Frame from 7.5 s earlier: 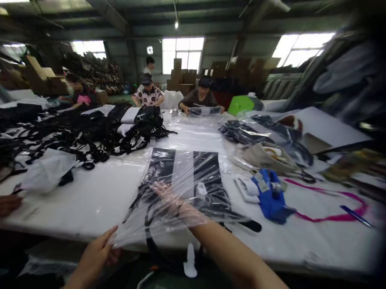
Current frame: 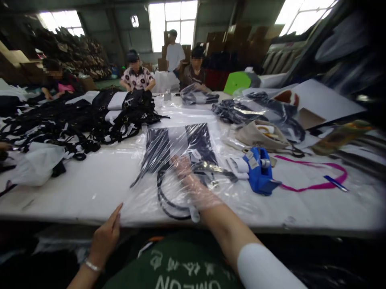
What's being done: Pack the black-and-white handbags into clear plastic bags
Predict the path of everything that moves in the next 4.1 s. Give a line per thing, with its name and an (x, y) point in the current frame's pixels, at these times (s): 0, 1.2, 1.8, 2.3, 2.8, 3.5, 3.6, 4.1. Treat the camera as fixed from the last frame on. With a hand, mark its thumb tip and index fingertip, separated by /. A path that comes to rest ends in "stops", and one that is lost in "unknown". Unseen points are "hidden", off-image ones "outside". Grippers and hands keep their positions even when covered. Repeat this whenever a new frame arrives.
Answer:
black-and-white handbag: hidden (184, 151) (185, 160) (185, 160) (179, 163) stops
clear plastic bag: (180, 170) (183, 171) (177, 176) (179, 185) (177, 182) (176, 178) (175, 181) (172, 183)
left hand: (117, 221)/(120, 208) (138, 216)/(136, 210) (112, 213)/(117, 201) (126, 216)/(130, 205) (165, 140)/(160, 135) (161, 143)/(153, 138) (161, 143)/(153, 138) (152, 140)/(148, 136)

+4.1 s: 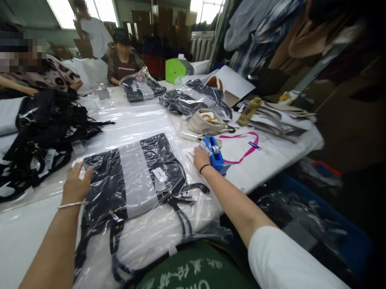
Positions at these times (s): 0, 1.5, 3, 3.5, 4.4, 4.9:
white label sheet: (194, 157) (158, 205) (161, 186) (159, 184) (193, 152) (195, 164)
small barcode sticker: hidden hidden (160, 196) (155, 194) (149, 196) (156, 194)
left hand: (91, 168)/(84, 163) (159, 213)/(158, 205) (156, 196)/(160, 200) (152, 200)/(156, 197) (147, 198)/(145, 199) (153, 196)/(152, 197)
right hand: (196, 155)/(194, 147) (161, 211)/(160, 210) (170, 191)/(162, 179) (161, 191)/(164, 192) (189, 151)/(197, 140) (198, 166)/(200, 162)

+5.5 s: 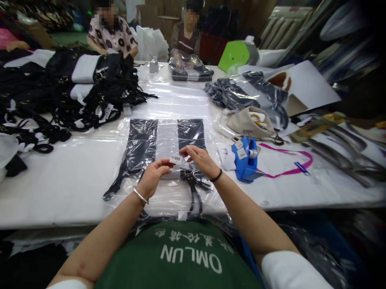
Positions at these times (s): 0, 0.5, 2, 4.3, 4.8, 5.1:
black-and-white handbag: (167, 149) (167, 149) (167, 149) (164, 136) (163, 141) (163, 141)
clear plastic bag: (166, 164) (166, 164) (166, 164) (165, 154) (165, 161) (161, 163)
small barcode sticker: (176, 159) (149, 138) hidden hidden hidden hidden
left hand: (172, 168)/(173, 162) (149, 145)/(148, 136) (146, 145)/(145, 138) (115, 180)/(111, 179) (125, 213)/(123, 196) (127, 201)/(131, 198)
right hand: (184, 148)/(180, 155) (161, 135)/(164, 140) (146, 143)/(145, 136) (212, 186)/(210, 183) (225, 188)/(223, 180) (159, 215)/(149, 219)

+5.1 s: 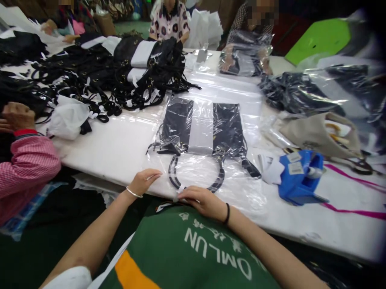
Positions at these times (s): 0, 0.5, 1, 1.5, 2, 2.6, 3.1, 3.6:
left hand: (160, 177)/(163, 176) (156, 173)/(161, 172) (159, 162)/(162, 164) (156, 141)/(157, 136) (159, 147)/(163, 137) (158, 150)/(165, 139) (158, 149)/(166, 142) (166, 134)/(169, 130)
right hand: (188, 198)/(178, 198) (157, 140)/(158, 139) (156, 139)/(160, 136) (159, 134)/(160, 132) unknown

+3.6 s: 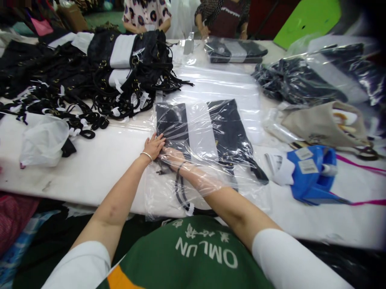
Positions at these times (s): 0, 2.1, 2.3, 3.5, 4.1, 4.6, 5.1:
black-and-white handbag: (201, 136) (198, 138) (199, 140) (200, 141) (203, 142) (199, 141) (198, 144)
clear plastic bag: (204, 156) (194, 162) (196, 164) (202, 165) (206, 168) (200, 165) (205, 179)
left hand: (162, 144)/(165, 139) (168, 146)/(167, 137) (168, 146)/(167, 137) (152, 178)/(144, 165) (149, 211)/(141, 194) (136, 215)/(130, 203) (145, 201)/(140, 192)

